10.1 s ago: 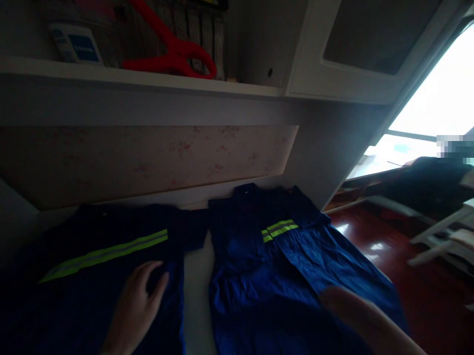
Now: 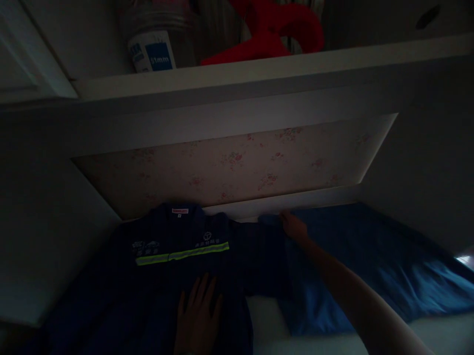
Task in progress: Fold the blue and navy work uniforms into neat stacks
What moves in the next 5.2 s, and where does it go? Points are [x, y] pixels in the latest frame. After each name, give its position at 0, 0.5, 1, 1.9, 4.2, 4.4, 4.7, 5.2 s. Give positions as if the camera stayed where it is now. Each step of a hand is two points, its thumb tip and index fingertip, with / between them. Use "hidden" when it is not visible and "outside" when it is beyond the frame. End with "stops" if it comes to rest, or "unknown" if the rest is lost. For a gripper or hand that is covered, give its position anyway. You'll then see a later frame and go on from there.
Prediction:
light blue work shirt: [363, 266] [375, 284] outside outside outside outside outside outside
left hand: [218, 300]/[216, 279] [218, 301]/[216, 281] outside/[338, 327] outside/[303, 354] unknown
right hand: [280, 216]/[279, 218] [408, 322]/[402, 318] [383, 269]/[376, 251] unknown

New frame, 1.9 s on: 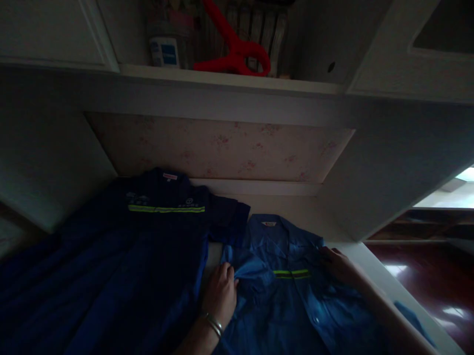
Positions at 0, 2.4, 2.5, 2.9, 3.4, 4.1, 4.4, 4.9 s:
light blue work shirt: [293, 301] [83, 313] [102, 295] [115, 273] stops

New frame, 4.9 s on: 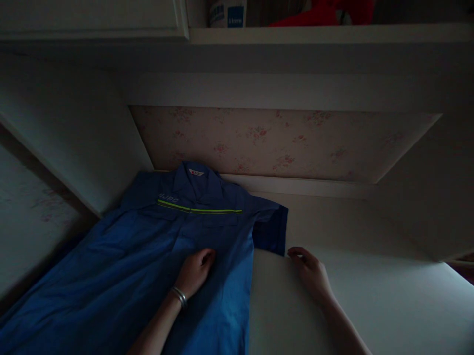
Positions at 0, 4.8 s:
light blue work shirt: [167, 266] [268, 284]
left hand: [215, 254]/[219, 255] [160, 229]/[150, 223]

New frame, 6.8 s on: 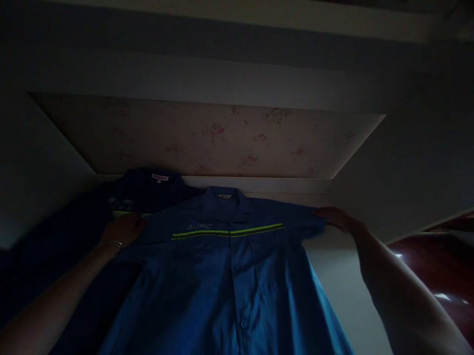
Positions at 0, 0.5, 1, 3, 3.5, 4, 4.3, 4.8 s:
light blue work shirt: [231, 276] [228, 287] [230, 308] hidden hidden [291, 345] [261, 302] [261, 291]
left hand: [148, 219]/[143, 218] [124, 233]/[120, 235] [166, 219]/[163, 204] unknown
right hand: [311, 209]/[311, 212] [309, 216]/[309, 216] [283, 210]/[287, 204] unknown

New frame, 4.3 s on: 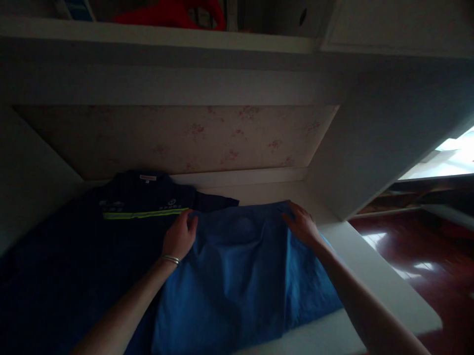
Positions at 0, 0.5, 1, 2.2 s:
light blue work shirt: [244, 271] [248, 263] [245, 258] [268, 223]
left hand: [199, 218]/[197, 212] [206, 214]/[204, 217] [200, 204]/[200, 206] [239, 195]/[235, 188]
right hand: [284, 212]/[286, 201] [279, 208]/[278, 206] [283, 198]/[284, 197] [283, 189]/[285, 184]

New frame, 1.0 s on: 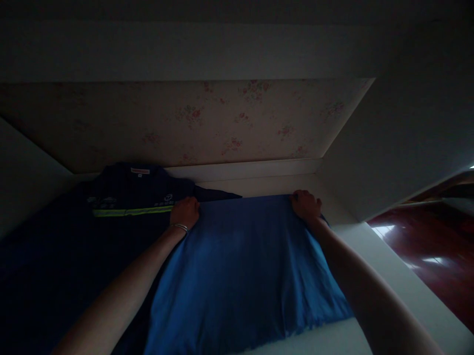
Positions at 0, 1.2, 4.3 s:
navy work shirt with chest logos: [85, 261] [85, 261] [204, 265]
light blue work shirt: [248, 266] [275, 224] [313, 219]
left hand: [198, 203]/[198, 204] [243, 191]/[238, 183] [70, 231]/[80, 230]
right hand: [292, 196]/[294, 194] [292, 184]/[295, 178] [260, 198]/[261, 192]

